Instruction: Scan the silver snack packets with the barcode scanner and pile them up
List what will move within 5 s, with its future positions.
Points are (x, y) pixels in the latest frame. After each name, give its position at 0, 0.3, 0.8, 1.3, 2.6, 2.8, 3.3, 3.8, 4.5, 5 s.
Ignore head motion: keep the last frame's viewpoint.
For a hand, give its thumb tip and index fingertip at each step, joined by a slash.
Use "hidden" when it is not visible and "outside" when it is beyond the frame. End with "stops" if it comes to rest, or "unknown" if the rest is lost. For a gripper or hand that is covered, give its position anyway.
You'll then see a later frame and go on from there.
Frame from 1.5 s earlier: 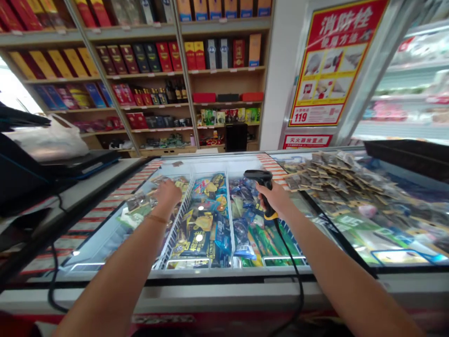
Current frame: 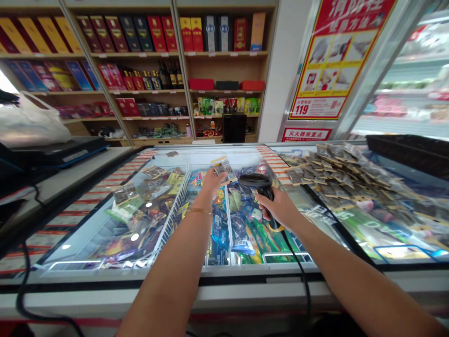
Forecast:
black and yellow barcode scanner: (261, 189) (261, 188) (260, 188) (266, 186) (366, 169) (310, 167) (268, 182) (267, 185) (261, 187) (262, 186)
silver snack packet: hidden (223, 168) (223, 168) (224, 166) (313, 169) hidden hidden hidden hidden hidden
silver snack packet: (126, 194) (126, 194) (126, 194) (126, 194) (126, 194) (126, 194) (110, 196) (163, 182) (224, 167) (225, 167)
right hand: (255, 196)/(260, 197) (254, 196)/(261, 198) (254, 196)/(261, 199) (260, 191)/(265, 192) (351, 168)/(361, 171) (299, 167)/(306, 170) (256, 182)/(264, 185) (257, 188)/(264, 190) (254, 195)/(261, 197) (255, 195)/(262, 197)

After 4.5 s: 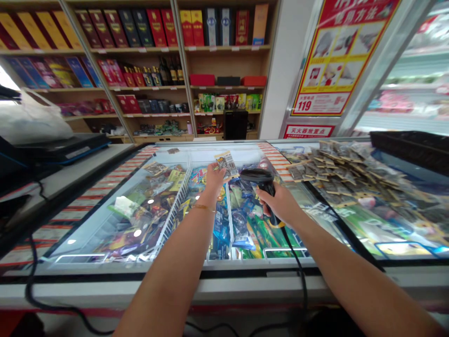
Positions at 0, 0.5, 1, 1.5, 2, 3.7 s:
black and yellow barcode scanner: (262, 183) (263, 182) (281, 175) (385, 164) (385, 154) (279, 178)
silver snack packet: (225, 164) (226, 164) (227, 163) (306, 142) (310, 151) hidden
left hand: (228, 169)/(219, 166) (227, 168)/(219, 166) (229, 168)/(221, 162) (308, 144)/(302, 138) (309, 142)/(308, 135) unknown
right hand: (255, 191)/(262, 193) (256, 191)/(262, 193) (272, 178)/(278, 181) (370, 164)/(379, 167) (367, 153)/(376, 157) (268, 182)/(274, 183)

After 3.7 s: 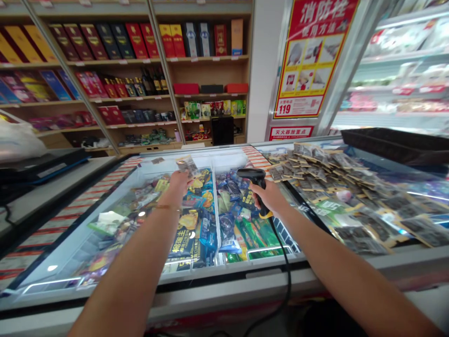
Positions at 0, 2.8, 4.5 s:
black and yellow barcode scanner: (256, 182) (296, 170) (254, 184)
right hand: (246, 186)/(253, 187) (286, 172)/(292, 175) (245, 186)/(252, 187)

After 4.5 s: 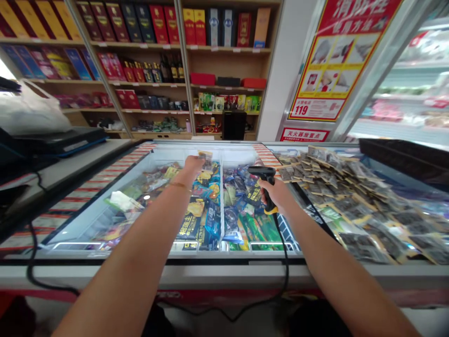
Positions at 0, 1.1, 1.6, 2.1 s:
black and yellow barcode scanner: (265, 180) (255, 183) (255, 183) (269, 177)
silver snack packet: (205, 158) (225, 167) (229, 168) (233, 169)
left hand: (207, 160)/(203, 159) (225, 169)/(222, 165) unknown
right hand: (255, 181)/(262, 183) (249, 189)/(254, 192) (249, 189)/(255, 192) (262, 180)/(268, 183)

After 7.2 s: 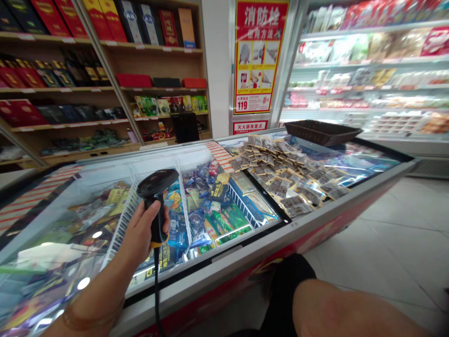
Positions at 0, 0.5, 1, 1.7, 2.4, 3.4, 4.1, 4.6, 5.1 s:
black and yellow barcode scanner: (156, 195) (156, 194) (155, 194) (154, 193) (157, 186) (178, 193) (169, 188) (31, 189) outside
silver snack packet: (295, 205) (295, 205) (295, 205) (294, 194) (198, 169) (195, 162) (196, 164) (138, 176) (98, 187)
left hand: (163, 201)/(161, 205) (163, 201)/(162, 204) (163, 201)/(161, 203) (161, 197)/(161, 203) (164, 191)/(164, 201) (182, 201)/(179, 211) (174, 195)/(172, 205) (52, 181)/(54, 197) (4, 197)/(21, 211)

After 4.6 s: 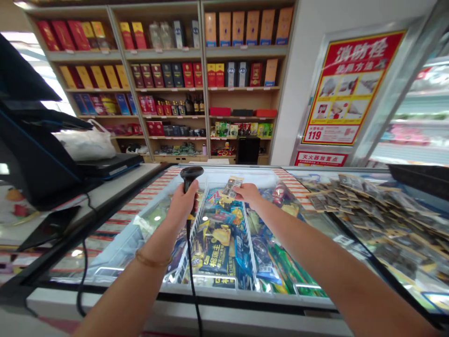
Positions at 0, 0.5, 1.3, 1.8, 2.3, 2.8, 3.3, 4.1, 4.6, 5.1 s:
black and yellow barcode scanner: (190, 181) (168, 183) (242, 187) (254, 197) (249, 194) (248, 193) (265, 202) (265, 206) (265, 206) (214, 183)
silver snack packet: (232, 186) (196, 185) (202, 184) (202, 184) (202, 184) (202, 184) (202, 184) (202, 184) (202, 184) hidden
silver snack packet: hidden hidden hidden (400, 241) (389, 228) (264, 190) (270, 185) (269, 186) (268, 186) (255, 189)
left hand: (202, 179)/(194, 189) (176, 182)/(174, 191) (253, 186)/(244, 195) (265, 201)/(253, 208) (259, 196)/(250, 204) (256, 195)/(247, 204) (273, 209)/(263, 218) (274, 213)/(263, 219) (274, 213)/(262, 219) (225, 184)/(215, 193)
right hand: (227, 184)/(233, 188) (193, 182)/(198, 181) (329, 217)/(329, 217) (379, 247)/(406, 246) (375, 225)/(381, 227) (261, 187)/(263, 186) (270, 183)/(268, 184) (270, 182)/(268, 182) (269, 183)/(267, 182) (256, 186)/(254, 188)

